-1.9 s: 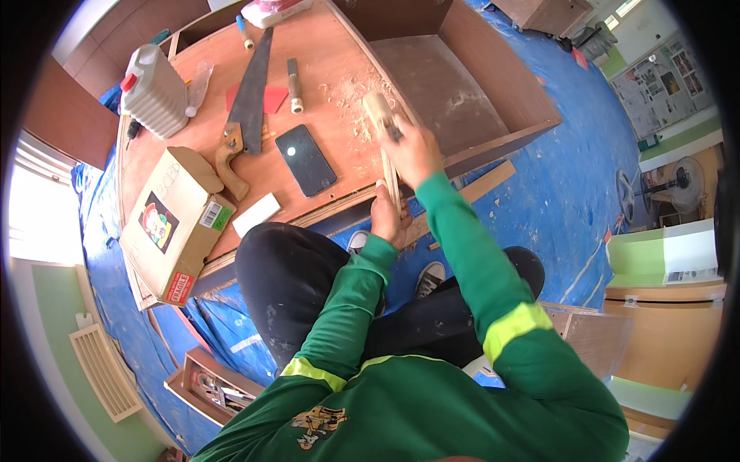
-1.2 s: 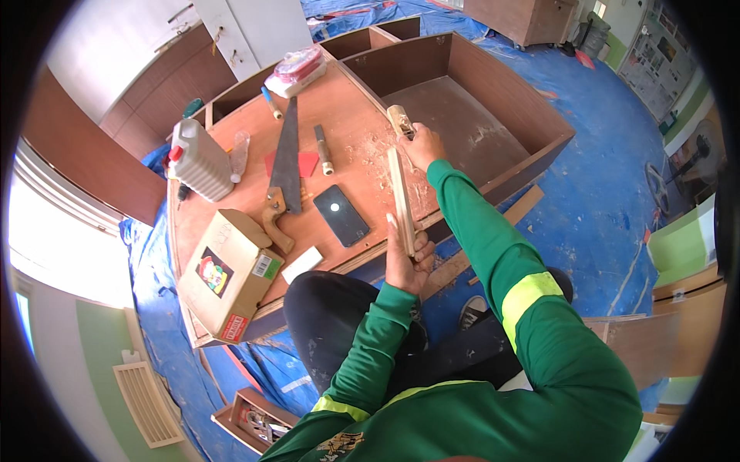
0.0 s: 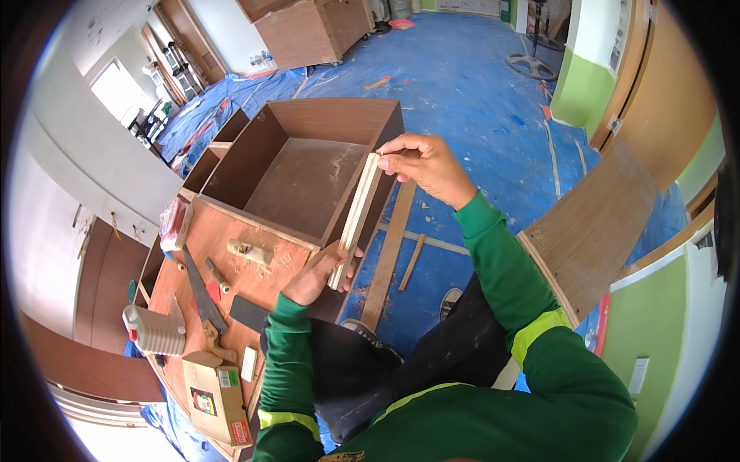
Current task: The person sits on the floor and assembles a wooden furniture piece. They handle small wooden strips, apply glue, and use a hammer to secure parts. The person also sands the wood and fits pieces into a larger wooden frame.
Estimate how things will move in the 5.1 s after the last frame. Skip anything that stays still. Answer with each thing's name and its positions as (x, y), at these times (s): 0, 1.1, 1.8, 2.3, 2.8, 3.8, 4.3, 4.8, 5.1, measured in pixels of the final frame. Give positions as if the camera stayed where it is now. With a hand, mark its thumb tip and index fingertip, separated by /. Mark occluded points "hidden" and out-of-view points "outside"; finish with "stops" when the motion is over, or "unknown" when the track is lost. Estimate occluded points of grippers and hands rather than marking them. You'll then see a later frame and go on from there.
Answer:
short pale plywood strip: (356, 219) (375, 204) (455, 138) (446, 138) (449, 137) (439, 147) (435, 148) (424, 153) (428, 147)
small wooden hand plane: (250, 252) (250, 252) (244, 241) (216, 246) stops
left hand: (341, 251)/(358, 254) (394, 222)/(395, 215) (258, 239)/(246, 244) (242, 244)/(216, 248) (242, 239)/(222, 255) (283, 257)/(277, 239) (303, 256)/(300, 233) (350, 275)/(360, 260) (243, 231)/(232, 229)
right hand: (382, 157)/(380, 157) (364, 204)/(374, 193) (450, 120)/(452, 121) (440, 122)/(443, 122) (444, 120)/(446, 120) (433, 129)/(436, 127) (425, 134)/(427, 132) (416, 138)/(419, 135) (422, 133)/(424, 130)

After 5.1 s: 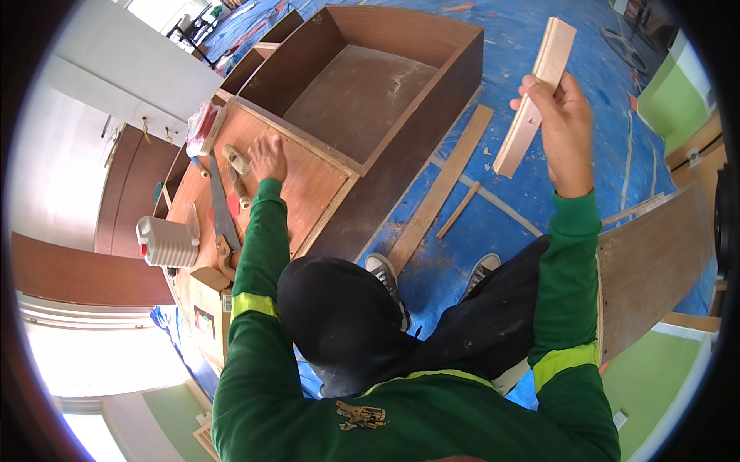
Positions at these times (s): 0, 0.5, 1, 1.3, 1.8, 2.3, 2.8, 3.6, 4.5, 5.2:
short pale plywood strip: (534, 97) (541, 103) (452, 117) (430, 135) (420, 139) (420, 141) (425, 158) (402, 133) (363, 132) (364, 125)
left hand: (288, 138)/(277, 135) (398, 181)/(408, 168) (415, 134)/(410, 104) (427, 150)/(421, 114) (422, 157)/(429, 126) (422, 159)/(422, 124) (429, 165)/(431, 134) (340, 110)/(335, 95) (383, 128)/(398, 113) (371, 115)/(400, 117)
right hand: (533, 77)/(533, 74) (534, 84)/(534, 79) (457, 144)/(453, 117) (444, 158)/(439, 123) (442, 141)/(446, 138) (448, 134)/(458, 134) (450, 141)/(458, 139) (467, 127)/(469, 139) (454, 130)/(450, 132) (436, 151)/(447, 138)

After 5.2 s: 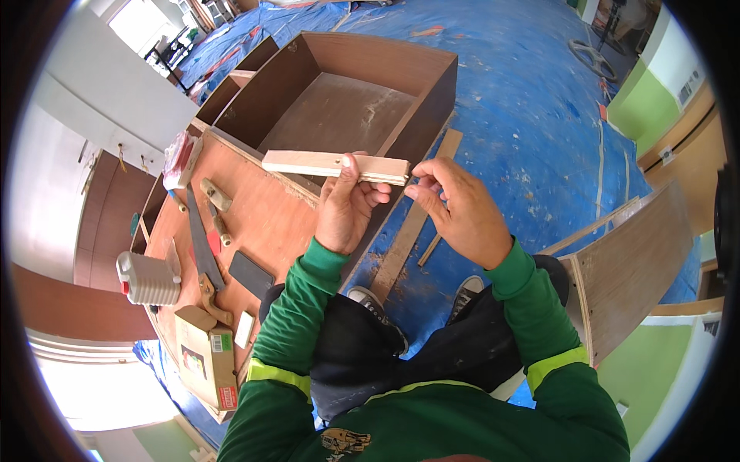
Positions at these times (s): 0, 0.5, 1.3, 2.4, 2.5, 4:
short pale plywood strip: (336, 166) (340, 163) (341, 163) (418, 128) (434, 134) outside
left hand: (344, 156)/(372, 155) (329, 153)/(369, 157) (318, 150)/(358, 172) (437, 196)/(440, 195) (442, 200)/(442, 198) outside
right hand: (413, 192)/(423, 177) (438, 179)/(441, 177) (396, 206)/(401, 190) (518, 148)/(503, 179) (513, 151)/(497, 180) (496, 168)/(504, 174)

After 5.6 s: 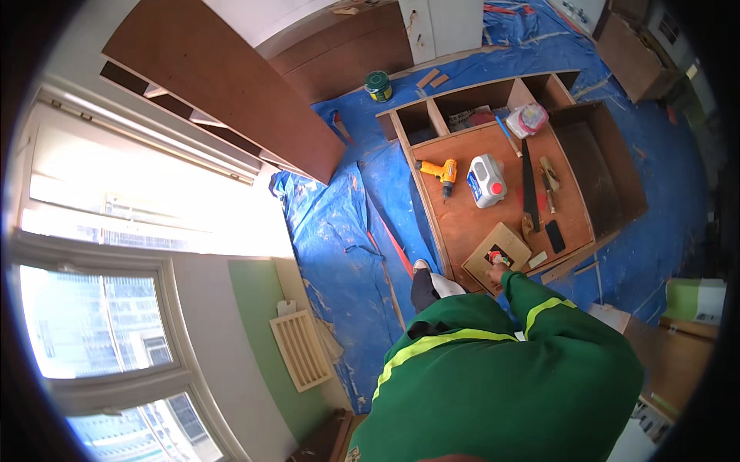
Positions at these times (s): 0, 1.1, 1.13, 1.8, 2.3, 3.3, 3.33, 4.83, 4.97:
short pale plywood strip: hidden (328, 214) (327, 213) (285, 272) (296, 283) (334, 106) (335, 97) outside outside
wooden-handled chisel: (548, 194) (548, 194) (548, 194) (548, 194) (555, 207) (431, 185) (428, 175) hidden (386, 66)
left hand: (382, 386)/(385, 392) (335, 212)/(331, 217) (334, 212)/(331, 218) (289, 269)/(287, 274) (302, 281)/(297, 288) (332, 109)/(334, 111) (334, 100)/(337, 102) outside outside
right hand: (486, 273)/(488, 278) (416, 377)/(410, 379) (418, 370)/(413, 373) (539, 210)/(554, 207) (555, 222)/(558, 210) (415, 200)/(419, 208) (413, 191)/(417, 198) (385, 114)/(389, 116) (374, 74)/(377, 78)

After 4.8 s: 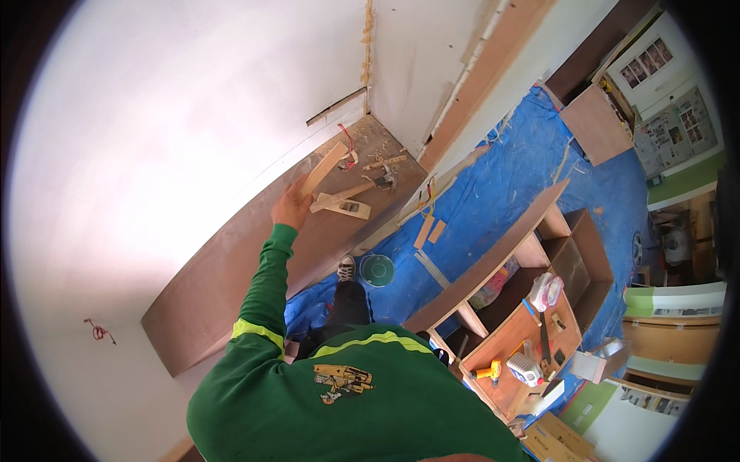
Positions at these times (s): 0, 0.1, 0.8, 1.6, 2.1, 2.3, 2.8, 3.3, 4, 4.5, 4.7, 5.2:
short pale plywood strip: (318, 176) (316, 164) (333, 136) (337, 111) (337, 111) (335, 110) (328, 113) (334, 115) (324, 116) (326, 111) (324, 112) (316, 105)
wooden-handled chisel: hidden (453, 334) (473, 263) (470, 272) (487, 295) (472, 294) (466, 300) (476, 292) (471, 303) (479, 297) (469, 305) (446, 317)
left hand: (314, 196)/(304, 174) (307, 190)/(302, 169) (306, 147)/(306, 149) (314, 123)/(312, 124) (312, 120)/(313, 124) (308, 120)/(309, 123) (303, 124)/(305, 124) (318, 119)/(326, 121) (345, 94)/(348, 99) (340, 94)/(340, 101) (323, 104)/(323, 108) (308, 102)/(311, 105)
right hand: (443, 361)/(447, 360) (439, 345)/(443, 348) (460, 272)/(465, 272) (458, 276)/(462, 279) (479, 291)/(480, 296) (463, 290)/(465, 293) (457, 297)/(458, 300) (465, 292)/(468, 295) (459, 303)/(461, 309) (468, 297)/(470, 302) (461, 304)/(464, 310) (441, 309)/(441, 314)

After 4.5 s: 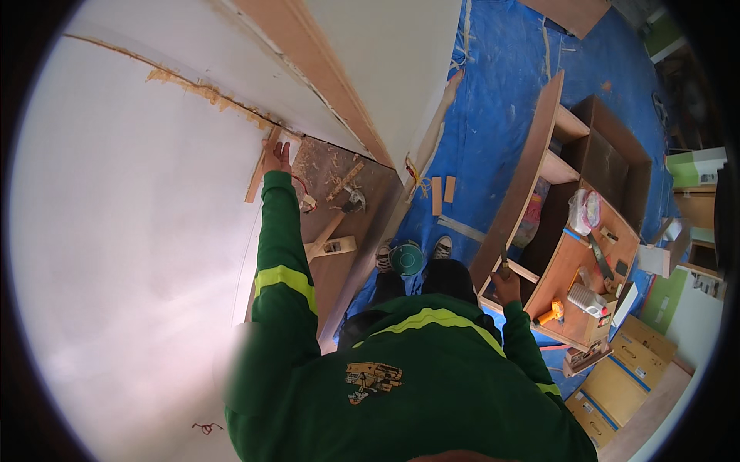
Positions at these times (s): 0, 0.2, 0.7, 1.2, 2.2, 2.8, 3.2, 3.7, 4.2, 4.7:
short pale plywood strip: (261, 163) (261, 163) (249, 163) (247, 156) (375, 266) (408, 310) (429, 324) (442, 323) (451, 317) (458, 323)
wooden-handled chisel: (505, 264) (499, 274) (481, 290) (449, 274) (447, 248) (466, 309) (476, 333) (480, 364) (482, 359) (487, 334)
left hand: (262, 140)/(269, 140) (253, 159)/(258, 158) (239, 168)/(246, 165) (234, 166)/(243, 165) (379, 278)/(370, 261) (413, 305)/(411, 301) (443, 326)/(435, 323) (455, 323)/(448, 322) (464, 316)/(455, 321) (468, 315)/(464, 322)
right hand: (492, 273)/(497, 275) (488, 281)/(493, 284) (471, 291)/(473, 293) (440, 282)/(443, 287) (432, 257)/(424, 258) (452, 308)/(449, 306) (472, 331)/(464, 329) (476, 365)/(473, 362) (478, 363)/(476, 360) (484, 340)/(487, 335)

